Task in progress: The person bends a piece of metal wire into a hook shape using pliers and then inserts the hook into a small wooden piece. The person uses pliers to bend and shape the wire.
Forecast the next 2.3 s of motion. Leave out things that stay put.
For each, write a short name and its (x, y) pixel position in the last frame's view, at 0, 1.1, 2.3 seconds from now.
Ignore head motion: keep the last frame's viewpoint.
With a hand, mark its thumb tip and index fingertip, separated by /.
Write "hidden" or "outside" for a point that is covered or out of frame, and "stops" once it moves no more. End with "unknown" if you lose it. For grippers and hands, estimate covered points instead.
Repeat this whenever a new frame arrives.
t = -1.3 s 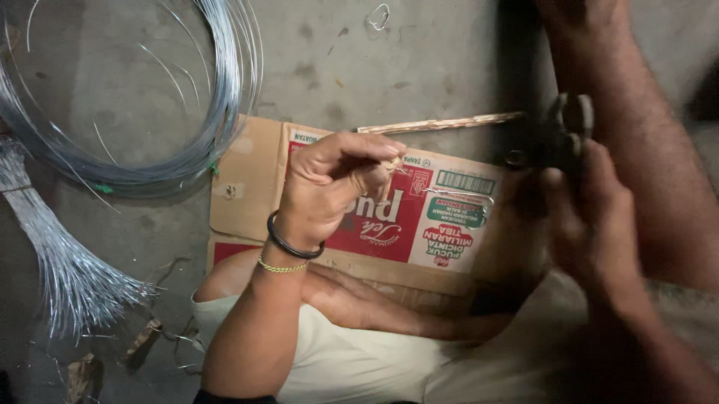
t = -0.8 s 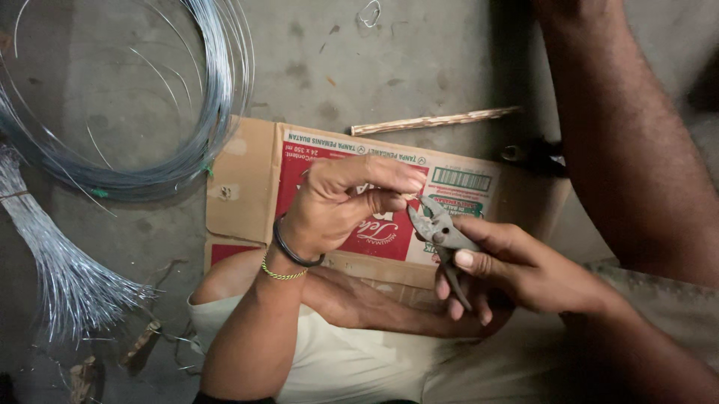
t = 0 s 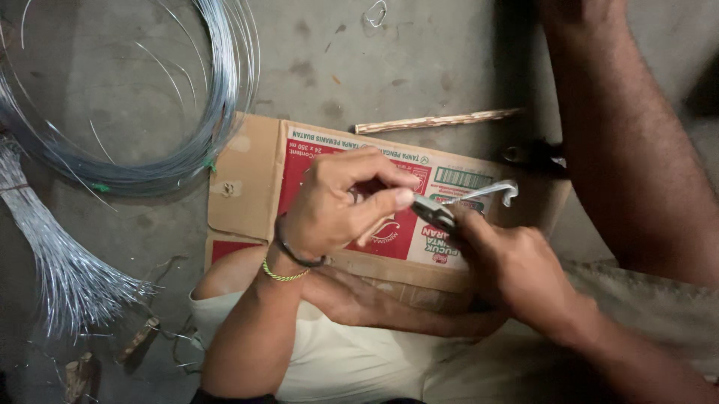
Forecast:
metal pliers: (445, 222) (454, 235) (448, 232)
small wooden piece: (376, 224) (406, 196) (403, 204)
bent wire hook: (477, 192) (515, 202) (453, 248)
left hand: (400, 202)/(404, 195) (407, 203)/(410, 183) (402, 187)/(407, 173)
right hand: (468, 250)/(450, 205) (465, 255)/(434, 244) (461, 254)/(430, 241)

